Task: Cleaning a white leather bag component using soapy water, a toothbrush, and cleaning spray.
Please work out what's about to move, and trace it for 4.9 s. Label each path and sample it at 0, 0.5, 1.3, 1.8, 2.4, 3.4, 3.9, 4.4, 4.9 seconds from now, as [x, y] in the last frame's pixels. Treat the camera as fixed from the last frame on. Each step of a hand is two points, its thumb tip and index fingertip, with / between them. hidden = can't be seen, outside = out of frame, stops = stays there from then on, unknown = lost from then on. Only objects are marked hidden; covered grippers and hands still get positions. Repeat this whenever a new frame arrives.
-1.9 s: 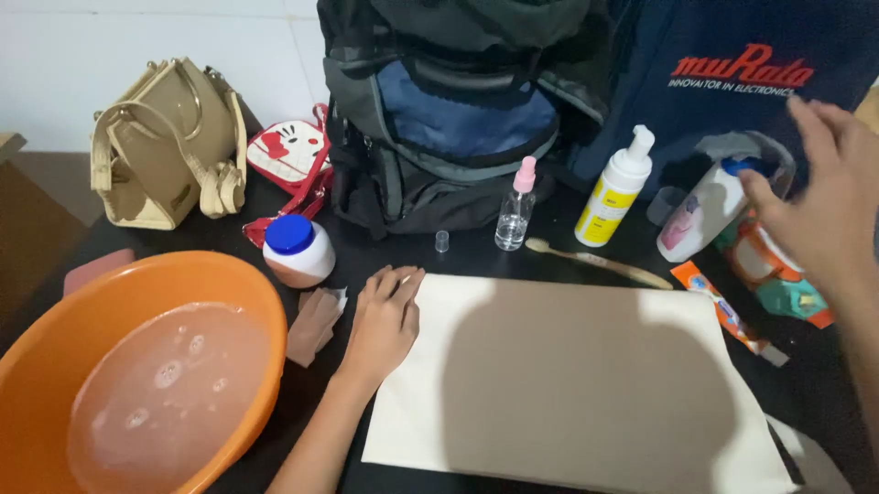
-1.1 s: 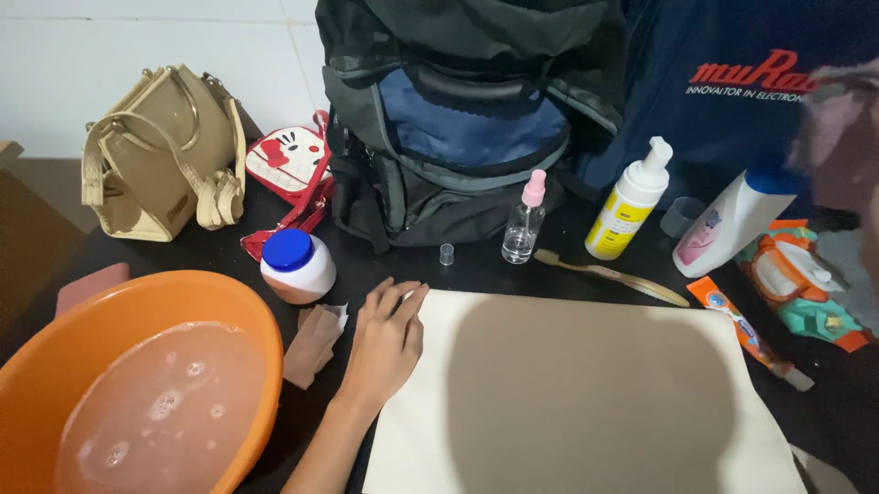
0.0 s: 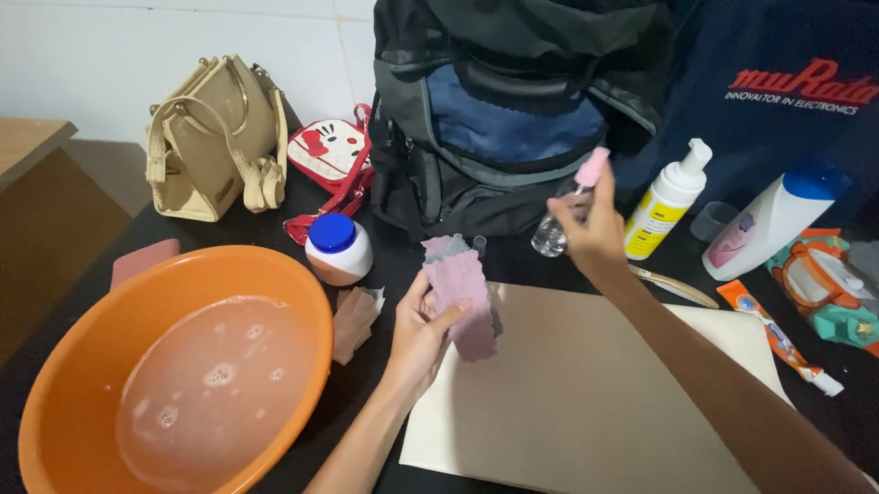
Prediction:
pink and grey cleaning cloth: [461, 299] [461, 298] [453, 296] [451, 297] [446, 296] [403, 275] [405, 276] [412, 277] [472, 296]
clear spray bottle with pink nozzle: [569, 207] [609, 285] [607, 323] [628, 342] [675, 393] [742, 420] [748, 347] [550, 220] [548, 218]
left hand: [472, 299]/[452, 256] [472, 295]/[456, 252] [455, 292]/[440, 256] [449, 291]/[437, 256] [444, 293]/[443, 257] [396, 273]/[381, 236] [402, 277]/[390, 240] [391, 259]/[388, 230] [460, 284]/[466, 255]
right hand: [548, 204]/[599, 159] [573, 266]/[562, 194] [589, 308]/[577, 295] [605, 323]/[586, 255] [633, 377]/[630, 262] [720, 421]/[691, 363] [706, 377]/[728, 287] [533, 224]/[579, 133] [481, 299]/[491, 250]

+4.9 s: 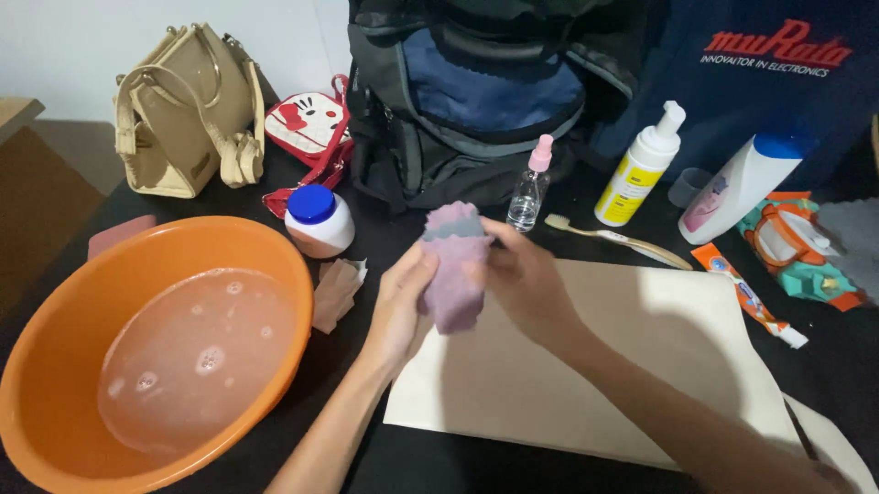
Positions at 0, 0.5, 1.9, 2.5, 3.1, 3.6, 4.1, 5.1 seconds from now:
pink and grey cleaning cloth: [456, 266] [506, 240] [510, 376] [552, 398] [486, 287] [511, 285] [495, 289] [464, 408]
left hand: [443, 254]/[449, 226] [436, 283]/[447, 244] [437, 285]/[440, 248] [436, 282]/[439, 247] [432, 285]/[437, 245] [428, 287]/[434, 245] [431, 288]/[435, 246] [439, 275]/[440, 247]
right hand: [464, 269]/[474, 220] [534, 254]/[518, 248] [515, 436]/[471, 364] [541, 391]/[505, 353] [496, 313]/[487, 264] [537, 256]/[535, 255] [509, 303]/[502, 288] [472, 459]/[427, 403]

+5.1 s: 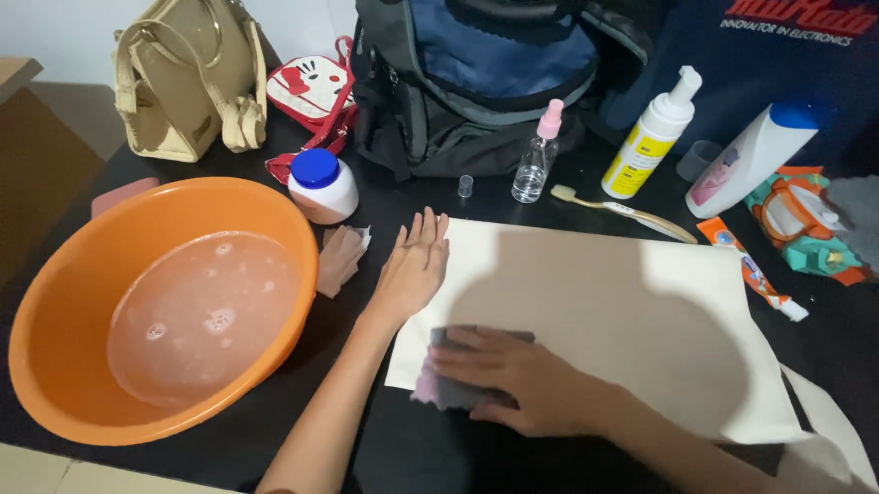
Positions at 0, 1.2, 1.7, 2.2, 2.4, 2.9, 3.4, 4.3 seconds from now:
pink and grey cleaning cloth: [464, 368] [439, 350] [608, 406] [524, 267] [522, 341] [623, 380] [577, 231] [534, 206]
left hand: [442, 241]/[443, 214] [437, 238]/[440, 213] [446, 250]/[443, 215] [442, 240]/[427, 199] [442, 250]/[428, 211] [442, 249]/[441, 214] [524, 324]/[523, 306] [451, 254]/[456, 242]
right hand: [471, 416]/[428, 363] [437, 382]/[398, 371] [630, 388]/[607, 411] [525, 302]/[486, 278] [529, 361]/[480, 354] [666, 413]/[647, 362] [609, 212]/[615, 220] [531, 211]/[564, 186]

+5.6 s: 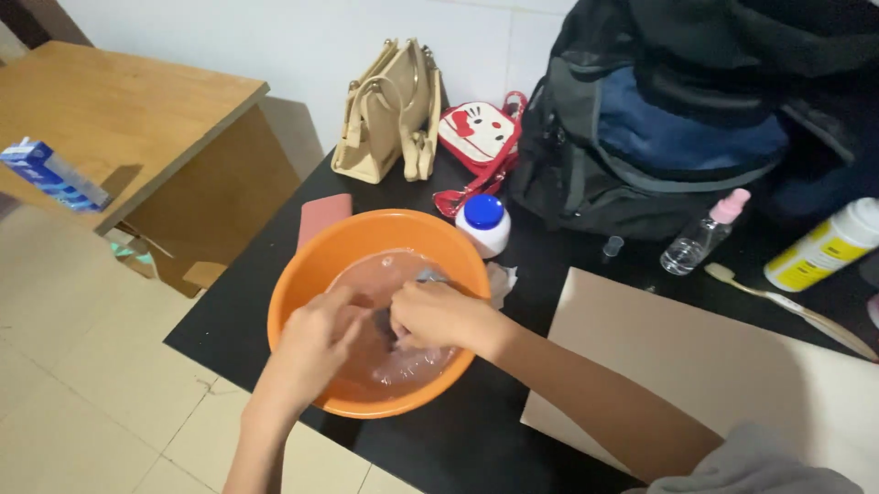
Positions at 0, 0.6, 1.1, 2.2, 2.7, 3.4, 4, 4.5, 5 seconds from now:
pink and grey cleaning cloth: [398, 327] [399, 320] [388, 325] [387, 334] [398, 311] [404, 294] [386, 281] [400, 279] [403, 269]
left hand: [359, 318]/[370, 305] [398, 306]/[380, 293] [358, 323]/[352, 313] [374, 334]/[365, 315] [394, 290]/[400, 280] [401, 307]/[394, 273] [395, 282]/[376, 263] [396, 283]/[395, 265] [327, 266]/[333, 262]
right hand: [406, 334]/[410, 345] [402, 259]/[391, 262] [424, 314]/[423, 310] [428, 328]/[427, 326] [394, 282]/[410, 298] [403, 274]/[403, 260] [392, 309]/[386, 248] [379, 293]/[370, 251] [365, 268]/[373, 279]

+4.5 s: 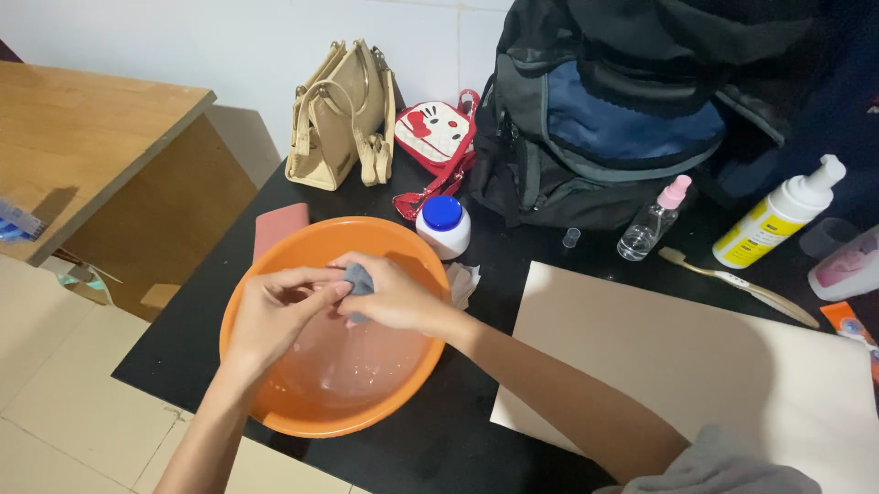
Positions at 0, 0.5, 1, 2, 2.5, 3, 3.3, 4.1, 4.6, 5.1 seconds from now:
pink and grey cleaning cloth: [357, 288] [359, 278] [354, 313] hidden hidden hidden hidden hidden hidden hidden
left hand: [352, 293]/[350, 275] [279, 281]/[286, 276] [284, 288]/[293, 286] [287, 294]/[297, 293] [306, 310]/[308, 296] [306, 313]/[310, 296] [307, 313]/[313, 297] [261, 371]/[346, 310] [289, 291]/[271, 255] [273, 287]/[265, 261]
right hand: [336, 305]/[325, 262] [318, 281]/[328, 291] [321, 320]/[322, 295] [338, 258]/[365, 302] [328, 251]/[373, 292] [354, 266]/[373, 299] [352, 267]/[373, 297] [347, 255]/[365, 301] [316, 258]/[339, 308] [321, 235]/[346, 281]

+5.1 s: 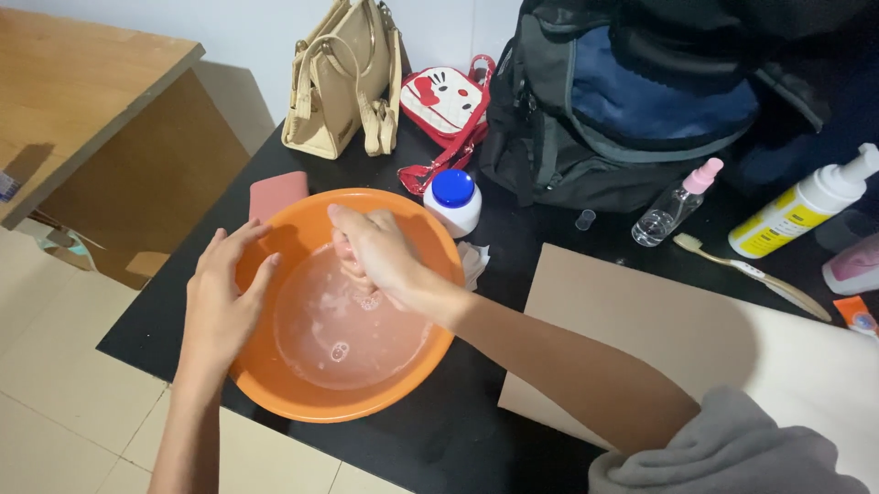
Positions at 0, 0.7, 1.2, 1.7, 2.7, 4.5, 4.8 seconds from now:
pink and grey cleaning cloth: hidden hidden [326, 287] [346, 280] [350, 230] [285, 290] [342, 311]
left hand: [277, 258]/[268, 230] [283, 262]/[271, 235] [285, 264]/[275, 230] [287, 262]/[274, 231] [284, 256]/[273, 234] [247, 258]/[242, 219] [189, 256]/[159, 195]
right hand: [331, 203]/[358, 254] [240, 129]/[309, 215] [308, 310]/[292, 280] [329, 300]/[321, 290] [305, 215]/[347, 264] [304, 284]/[239, 268] [360, 270]/[311, 282]

